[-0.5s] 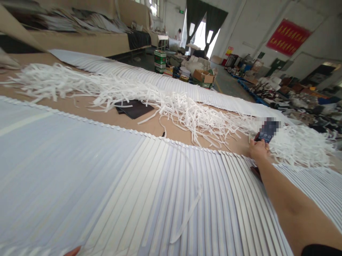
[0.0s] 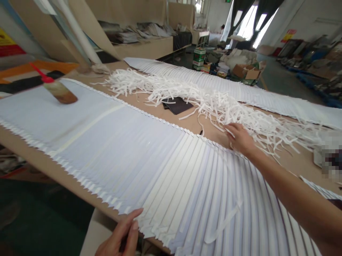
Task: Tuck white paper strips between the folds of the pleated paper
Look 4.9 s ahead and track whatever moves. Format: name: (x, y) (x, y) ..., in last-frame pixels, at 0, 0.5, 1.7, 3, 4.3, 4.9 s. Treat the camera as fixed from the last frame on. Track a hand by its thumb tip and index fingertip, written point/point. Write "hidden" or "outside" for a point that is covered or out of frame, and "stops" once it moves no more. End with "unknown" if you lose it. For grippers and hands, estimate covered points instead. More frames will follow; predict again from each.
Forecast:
white paper strip: hidden (208, 126) (164, 218) (147, 188) (158, 165) (159, 164)
right hand: (228, 133)/(224, 128) (211, 129)/(208, 130) (173, 215)/(167, 207) (150, 182)/(154, 184) (179, 133)/(182, 134) (181, 133)/(182, 134)

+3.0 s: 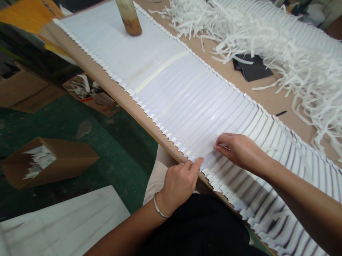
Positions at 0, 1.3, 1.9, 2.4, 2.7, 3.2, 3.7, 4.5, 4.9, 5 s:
white paper strip: (215, 150) (227, 133) (224, 132) hidden hidden hidden hidden hidden hidden hidden
white paper strip: hidden hidden hidden (256, 89) (262, 97) (264, 151) (207, 158) (206, 150) (217, 138) (215, 137)
right hand: (218, 146)/(220, 149) (254, 105)/(255, 108) (249, 106)/(250, 108) (261, 92)/(257, 88) (264, 101)/(260, 104) (243, 175)/(242, 179) (209, 156)/(210, 159) (209, 146)/(210, 149) (237, 120)/(238, 122) (236, 119)/(237, 121)

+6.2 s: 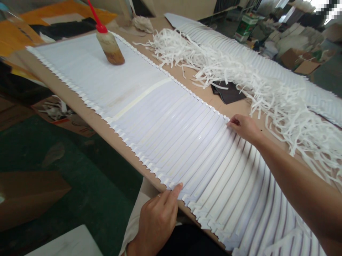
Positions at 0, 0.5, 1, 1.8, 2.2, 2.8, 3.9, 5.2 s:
white paper strip: hidden hidden (259, 127) (191, 188) (187, 171) (192, 166) (202, 149) hidden
left hand: (173, 198)/(182, 185) (172, 199)/(181, 186) (175, 206)/(182, 193) (184, 194)/(181, 206) (168, 193)/(172, 195) (172, 194)/(179, 179) (169, 192)/(178, 180) (176, 203)/(186, 193)
right hand: (228, 124)/(230, 126) (231, 121)/(231, 122) (259, 129)/(257, 132) (194, 184)/(197, 187) (190, 168)/(192, 170) (195, 161)/(198, 163) (223, 121)/(225, 122) (243, 129)/(240, 130)

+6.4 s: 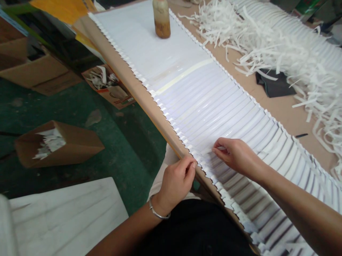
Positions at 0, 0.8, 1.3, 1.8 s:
white paper strip: (212, 151) (225, 137) (226, 137) (228, 133)
left hand: (193, 164)/(196, 165) (194, 163)/(201, 155) stops
right hand: (215, 151)/(215, 152) (247, 122)/(249, 125) (246, 120)/(248, 122) (257, 109)/(257, 111)

